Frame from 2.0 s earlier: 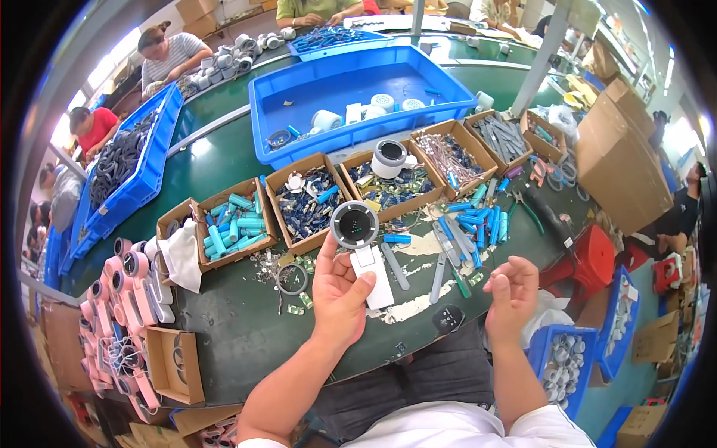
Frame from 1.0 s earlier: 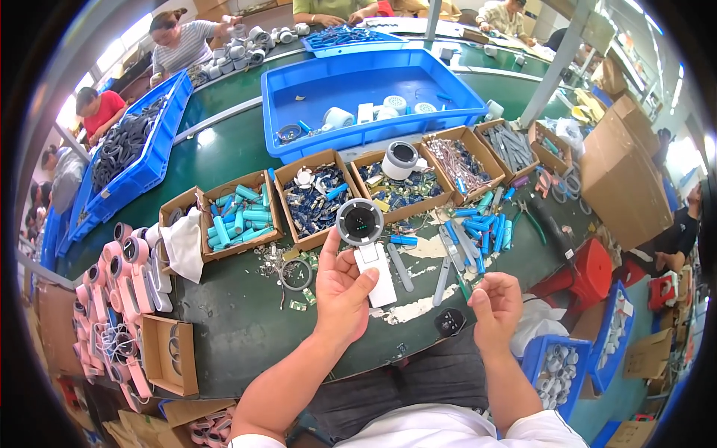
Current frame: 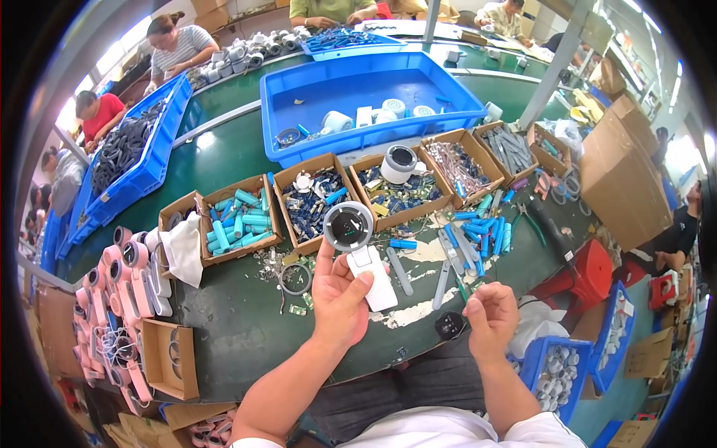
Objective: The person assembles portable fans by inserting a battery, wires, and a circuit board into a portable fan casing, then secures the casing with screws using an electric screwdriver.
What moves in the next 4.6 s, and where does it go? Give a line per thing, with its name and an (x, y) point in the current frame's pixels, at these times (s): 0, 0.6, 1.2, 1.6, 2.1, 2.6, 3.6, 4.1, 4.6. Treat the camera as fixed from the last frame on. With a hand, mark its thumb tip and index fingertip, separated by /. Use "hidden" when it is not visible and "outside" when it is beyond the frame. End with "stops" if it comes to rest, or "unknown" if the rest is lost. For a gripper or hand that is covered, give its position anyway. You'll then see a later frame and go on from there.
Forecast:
white handheld fan with handle: (361, 254) (356, 255) (339, 253) (354, 252) (461, 152) (466, 51) hidden hidden hidden
left hand: (372, 274)/(338, 230) (369, 277)/(344, 237) (299, 260)/(319, 218) (310, 252)/(339, 223) (366, 290)/(349, 247) (355, 282)/(348, 268) (338, 265)/(326, 248) (352, 265)/(345, 253) (361, 270)/(357, 260)
right hand: (471, 300)/(480, 292) (389, 316)/(391, 290) (387, 297)/(393, 278) (400, 297)/(413, 272) (501, 160)/(489, 176) (468, 53)/(461, 58) (502, 269)/(503, 253) (449, 247)/(462, 229) (459, 233)/(459, 220)

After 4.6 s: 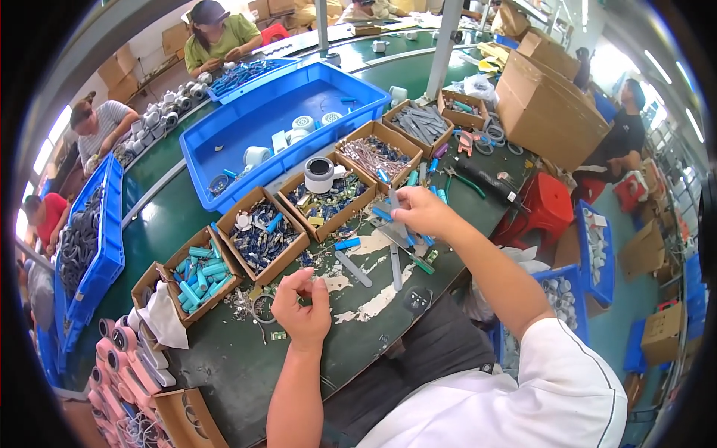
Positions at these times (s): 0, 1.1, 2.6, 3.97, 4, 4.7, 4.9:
bunch of grey plastic strips: (395, 218) (388, 228) (360, 284) (412, 121) (410, 121) (418, 122) (418, 122)
left hand: (318, 280)/(309, 272) (323, 281)/(314, 272) (368, 305)/(348, 277) (339, 286)/(324, 271) (338, 286)/(324, 272) (341, 290)/(327, 276) (339, 296)/(325, 285)
right hand: (397, 215)/(393, 204) (399, 233)/(402, 229) (369, 284)/(381, 279) (416, 120)/(423, 115) (414, 122)/(420, 116) (426, 114)/(427, 103) (413, 93)/(411, 78)

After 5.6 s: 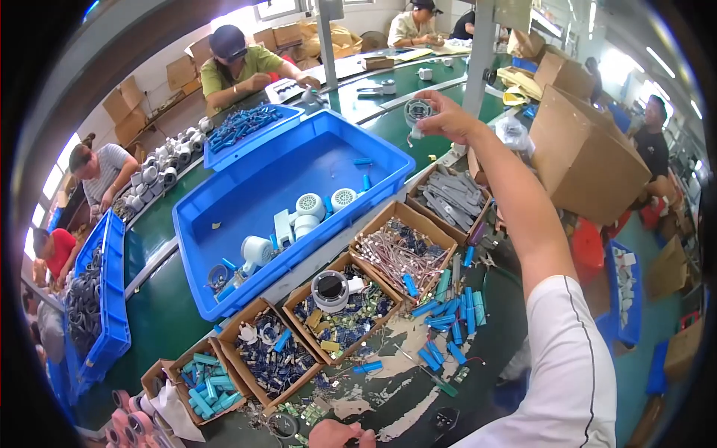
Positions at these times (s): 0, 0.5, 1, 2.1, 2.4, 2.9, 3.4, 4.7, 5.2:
pale green fan head: (420, 113) (354, 120) (366, 150) (348, 159) stops
white fan head with grey ring: (330, 290) (330, 290) (330, 290) (329, 290) (334, 432) (315, 411) (309, 411) (290, 417) (295, 415)
cluster of blue batteries: (439, 355) (439, 355) (439, 355) (439, 355) (439, 355) (438, 336) (433, 331) stops
left hand: (371, 432)/(359, 434) (370, 424)/(358, 424) (377, 424)/(371, 422) (347, 423)/(310, 404) outside/(299, 389) (313, 426)/(291, 379) (305, 428)/(289, 381) (283, 443)/(279, 388) (279, 433)/(290, 393)
right hand: (418, 127)/(413, 100) (374, 100)/(335, 101) (359, 162)/(368, 135) (335, 311)/(324, 265) (350, 441)/(331, 425) (440, 367)/(429, 356) (478, 363)/(483, 350) (326, 418)/(311, 406) (342, 410)/(339, 412)

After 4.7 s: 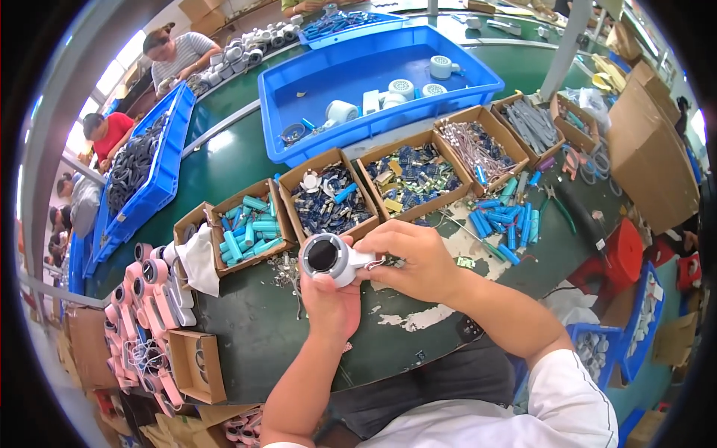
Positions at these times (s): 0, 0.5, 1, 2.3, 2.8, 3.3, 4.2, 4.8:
white fan head with grey ring: (329, 260) (333, 263) (333, 267) (380, 311) (385, 312) (381, 306) (374, 297) (373, 297)
left hand: (314, 283)/(325, 237) (311, 275)/(333, 246) (320, 286)/(329, 250) (372, 301)/(366, 264) (362, 294)/(365, 277) (446, 359)/(449, 352) (367, 277)/(371, 272) (366, 274)/(372, 276)
right hand: (365, 273)/(359, 248) (384, 270)/(383, 266) (377, 271)/(381, 269) (372, 286)/(363, 277) (374, 290)/(359, 275) (387, 251)/(384, 238) (384, 246)/(380, 246) (379, 251)/(366, 246)

